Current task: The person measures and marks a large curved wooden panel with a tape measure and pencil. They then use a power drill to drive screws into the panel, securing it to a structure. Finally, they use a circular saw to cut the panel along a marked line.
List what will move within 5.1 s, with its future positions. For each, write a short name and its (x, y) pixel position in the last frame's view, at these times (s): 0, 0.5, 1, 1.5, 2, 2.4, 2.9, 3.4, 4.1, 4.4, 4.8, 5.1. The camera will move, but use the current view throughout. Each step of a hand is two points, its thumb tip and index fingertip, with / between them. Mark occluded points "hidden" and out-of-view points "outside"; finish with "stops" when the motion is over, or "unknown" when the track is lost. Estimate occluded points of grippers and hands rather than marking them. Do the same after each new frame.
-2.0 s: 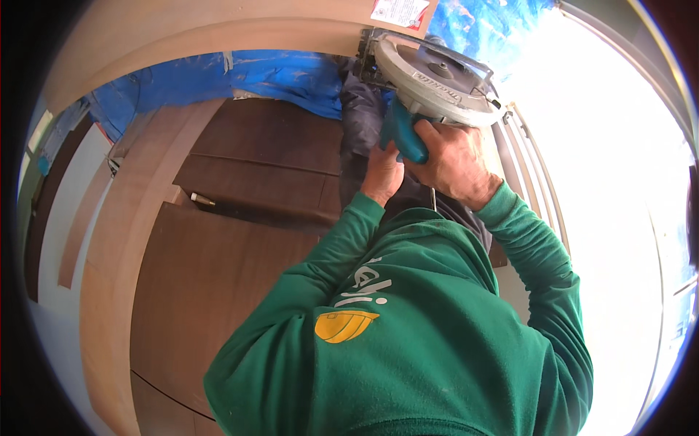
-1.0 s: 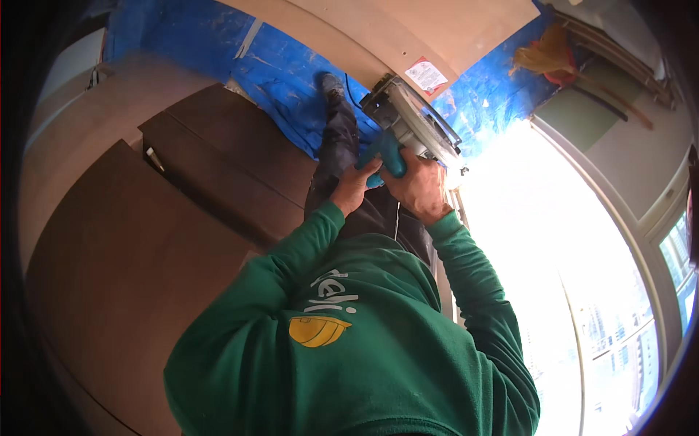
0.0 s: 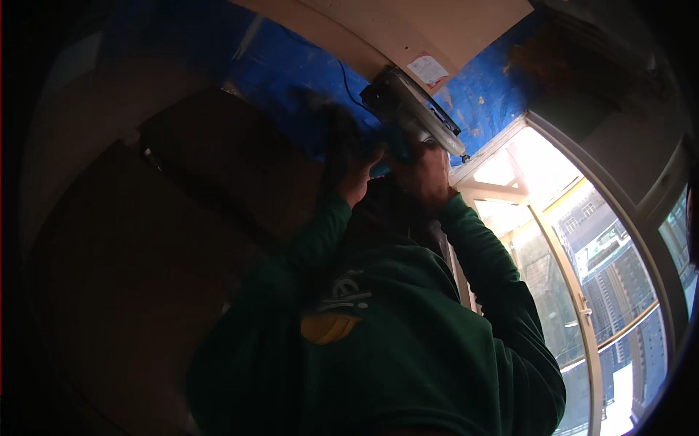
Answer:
teal and silver circular saw: (406, 118) (404, 117) (400, 116) (397, 112) (373, 115) (353, 105) (333, 87) (314, 69) (281, 40) (269, 23) (248, 20) (239, 10)
left hand: (378, 151)/(379, 143) (361, 149)/(364, 144) (362, 149)/(363, 139) (361, 141)/(364, 137) (342, 144)/(351, 142) (327, 134)/(338, 135) (312, 116)/(324, 118) (294, 98)/(310, 104) (265, 67)/(284, 77) (254, 49)/(277, 62) (236, 43)/(258, 60) (225, 38)/(245, 51)
right hand: (390, 154)/(400, 130) (376, 156)/(392, 142) (371, 154)/(392, 139) (373, 144)/(388, 140) (346, 149)/(364, 139) (328, 138)/(346, 125) (310, 116)/(329, 110) (294, 97)/(311, 89) (259, 60)/(280, 53) (246, 42)/(266, 34) (229, 35)/(247, 29) (217, 23)/(236, 18)

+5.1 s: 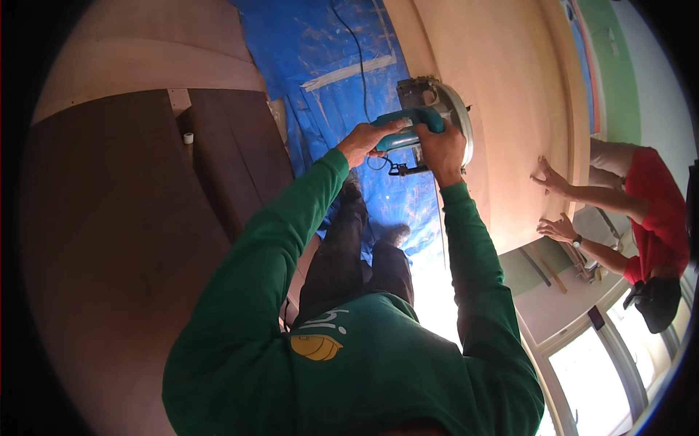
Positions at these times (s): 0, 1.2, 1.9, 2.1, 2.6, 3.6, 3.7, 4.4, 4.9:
teal and silver circular saw: (433, 118) (413, 64) (398, 45) (393, 45) (400, 39) outside outside outside outside
left hand: (400, 125)/(394, 138) (372, 80)/(373, 86) (350, 55)/(352, 63) (342, 53)/(347, 61) (352, 49)/(356, 54) (357, 1)/(360, 7) outside/(360, 5) outside outside
right hand: (421, 125)/(429, 127) (401, 66)/(411, 71) (386, 40)/(396, 46) (377, 41)/(387, 48) (385, 38)/(394, 43) outside outside outside outside

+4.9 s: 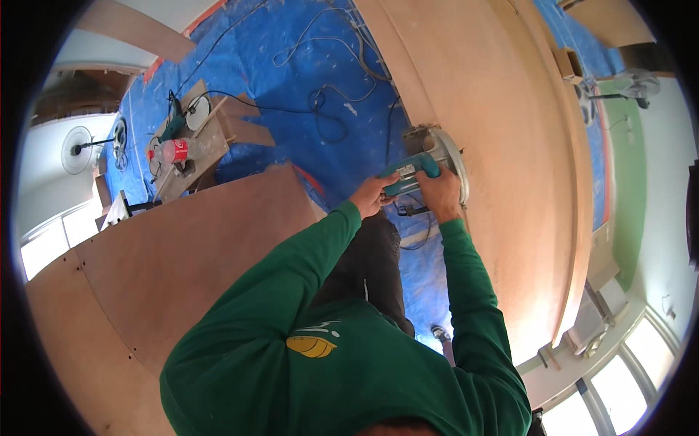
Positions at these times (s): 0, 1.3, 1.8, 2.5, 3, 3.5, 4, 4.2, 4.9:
teal and silver circular saw: (430, 162) (401, 100) (389, 79) (376, 50) (369, 35) (366, 26) (356, 19) (351, 18) (350, 9)
left hand: (396, 175)/(397, 178) (365, 117)/(369, 122) (354, 94)/(357, 102) (341, 65)/(347, 72) (336, 51)/(341, 59) (332, 42)/(338, 51) (315, 32)/(325, 38) (309, 28)/(319, 35) (312, 25)/(321, 31)
right hand: (421, 172)/(429, 169) (389, 108)/(397, 114) (375, 80)/(385, 84) (361, 53)/(371, 56) (355, 35)/(363, 38) (350, 25)/(358, 29) (333, 17)/(347, 18) (324, 13)/(337, 17) (328, 5)/(341, 6)

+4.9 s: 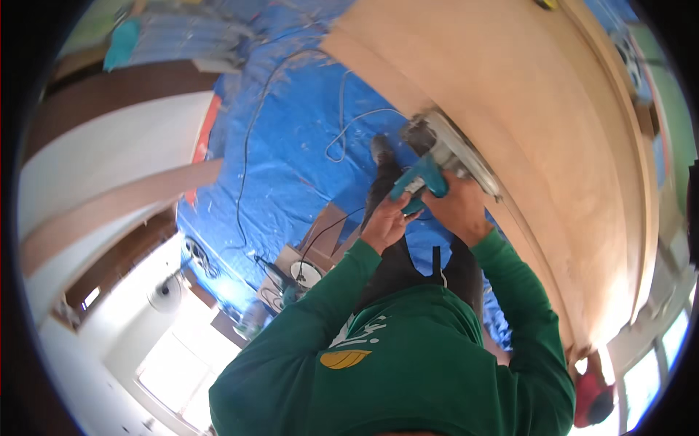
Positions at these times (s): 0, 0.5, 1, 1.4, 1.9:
teal and silver circular saw: (440, 160) (428, 139) (411, 118) (398, 102) (385, 89)
left hand: (404, 196)/(410, 184) (395, 171)/(403, 164) (379, 151)/(390, 147) (367, 137)/(376, 132) (355, 121)/(368, 122)
right hand: (424, 189)/(437, 177) (419, 162)/(429, 156) (399, 139)/(412, 138) (387, 123)/(400, 122) (371, 107)/(381, 105)

